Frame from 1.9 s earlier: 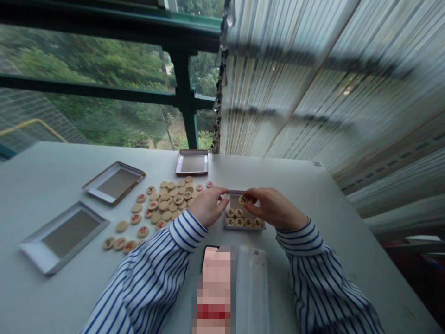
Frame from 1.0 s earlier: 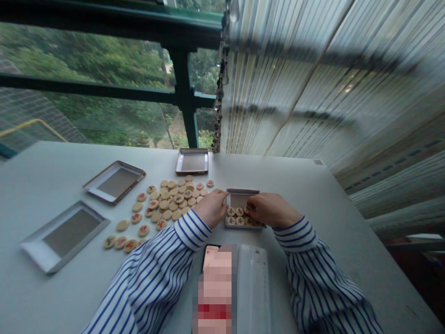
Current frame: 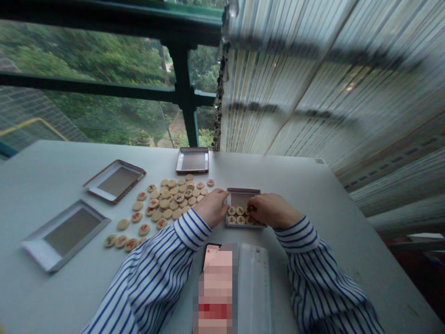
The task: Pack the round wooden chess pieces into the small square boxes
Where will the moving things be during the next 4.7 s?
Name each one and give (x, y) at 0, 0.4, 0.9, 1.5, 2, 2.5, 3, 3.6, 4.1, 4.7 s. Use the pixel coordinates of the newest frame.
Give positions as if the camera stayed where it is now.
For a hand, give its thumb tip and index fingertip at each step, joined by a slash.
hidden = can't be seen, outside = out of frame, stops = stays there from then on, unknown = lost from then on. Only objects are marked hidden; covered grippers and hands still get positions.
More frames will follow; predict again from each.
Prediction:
left hand: (228, 205)/(231, 195) (228, 205)/(232, 195) (228, 205)/(231, 194) (228, 204)/(231, 194) (228, 204)/(230, 193) (225, 201)/(228, 190) (223, 194)/(225, 185) (204, 188)/(202, 180) (167, 211)/(167, 203) (161, 223)/(164, 221)
right hand: (253, 212)/(251, 210) (253, 212)/(251, 212) (255, 211)/(253, 209) (246, 210)/(244, 211) (244, 212)/(244, 213) (254, 198)/(252, 198) (257, 193)/(256, 195) (258, 191)/(256, 191) (246, 198)/(243, 198) (232, 209)/(228, 208)

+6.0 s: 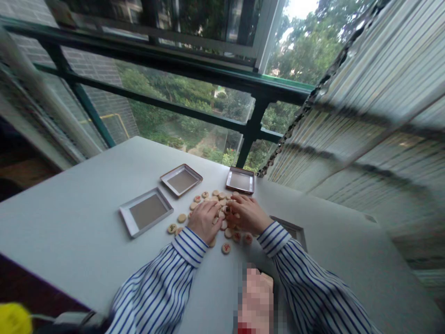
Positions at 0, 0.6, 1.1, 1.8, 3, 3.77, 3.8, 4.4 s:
round wooden chess piece with black character: (227, 210) (225, 209) (238, 214) (261, 226) (279, 243) (279, 246) stops
left hand: (221, 216)/(222, 207) (220, 213)/(222, 206) (224, 212)/(226, 206) (251, 225)/(251, 217) (272, 243)/(273, 240) (274, 247)/(277, 242) stops
right hand: (229, 216)/(228, 208) (227, 216)/(229, 211) (237, 221)/(237, 213) (262, 234)/(261, 224) (283, 253)/(282, 243) (282, 256)/(280, 239) (282, 256)/(280, 239) (282, 256)/(280, 243)

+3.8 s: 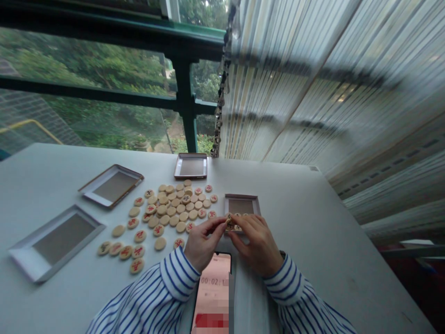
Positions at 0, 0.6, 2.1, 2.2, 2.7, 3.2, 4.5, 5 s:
round wooden chess piece with black character: (230, 223) (230, 225) (235, 222) (239, 220) (255, 215) stops
left hand: (225, 226)/(229, 219) (225, 227)/(229, 221) (223, 228)/(228, 223) (224, 231)/(230, 224) (226, 232)/(229, 228) stops
right hand: (232, 233)/(229, 216) (231, 232)/(229, 220) (237, 229)/(235, 219) (242, 226)/(240, 217) (256, 219)/(257, 211) (257, 218)/(257, 212) (256, 216)/(254, 211) (258, 217)/(253, 213)

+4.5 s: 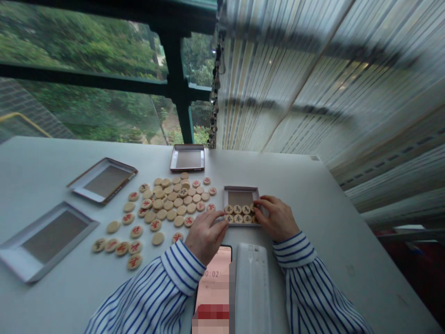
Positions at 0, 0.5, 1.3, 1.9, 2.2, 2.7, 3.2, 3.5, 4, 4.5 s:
left hand: (226, 226)/(229, 223) (226, 226)/(229, 222) (226, 225)/(229, 223) (226, 226)/(229, 223) (226, 225)/(229, 223) (226, 226)/(229, 223) (227, 227)/(231, 224) (220, 229)/(223, 224) (152, 234)/(155, 223) (145, 201)/(150, 193)
right hand: (257, 208)/(254, 203) (258, 209)/(253, 205) (259, 210)/(254, 205) (259, 210)/(255, 207) (260, 209)/(256, 204) (263, 207)/(259, 200) (264, 206)/(262, 197) (264, 204)/(261, 197) (244, 206)/(242, 200) (202, 202)/(201, 200)

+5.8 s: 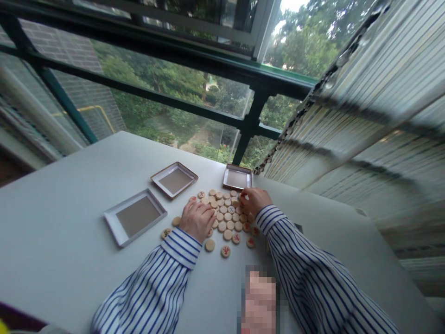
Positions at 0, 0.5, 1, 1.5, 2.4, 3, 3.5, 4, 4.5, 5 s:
round wooden chess piece with red character: hidden hidden (235, 204) (233, 208) (229, 218) (218, 239) stops
left hand: (215, 215)/(216, 214) (215, 214)/(216, 214) (215, 215)/(217, 214) (220, 214)/(222, 207) (220, 213)/(220, 205) (204, 209)/(205, 205) (200, 208)/(203, 203) (203, 213)/(207, 203) (212, 215)/(214, 207) (214, 216)/(213, 209)
right hand: (241, 197)/(242, 197) (240, 198)/(240, 199) (236, 204)/(235, 203) (236, 211)/(233, 211) (230, 225)/(228, 219) (218, 241)/(221, 238) (213, 216)/(217, 213) (214, 209)/(216, 211) (211, 209)/(211, 211) (225, 207)/(223, 209)

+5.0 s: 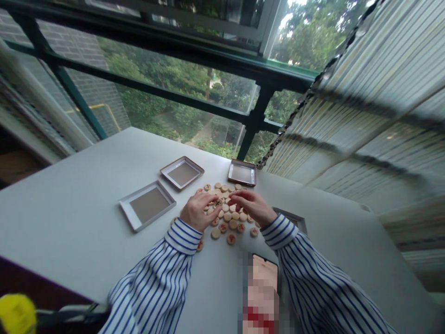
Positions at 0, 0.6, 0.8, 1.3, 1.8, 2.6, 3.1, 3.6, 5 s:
round wooden chess piece with black character: (220, 201) (239, 210) (252, 215) (272, 223) (289, 220) (290, 230) stops
left hand: (220, 206)/(219, 199) (241, 214)/(237, 205) (253, 220)/(249, 211) (276, 228)/(271, 218) (294, 227)/(288, 218) (293, 235)/(291, 226) (291, 234)/(287, 227) (291, 232)/(288, 226) (289, 229)/(286, 225)
right hand: (231, 197)/(228, 200) (270, 204)/(263, 202) (280, 209)/(272, 208) (298, 224)/(289, 221) (309, 228)/(301, 225) (296, 232)/(291, 229) stops

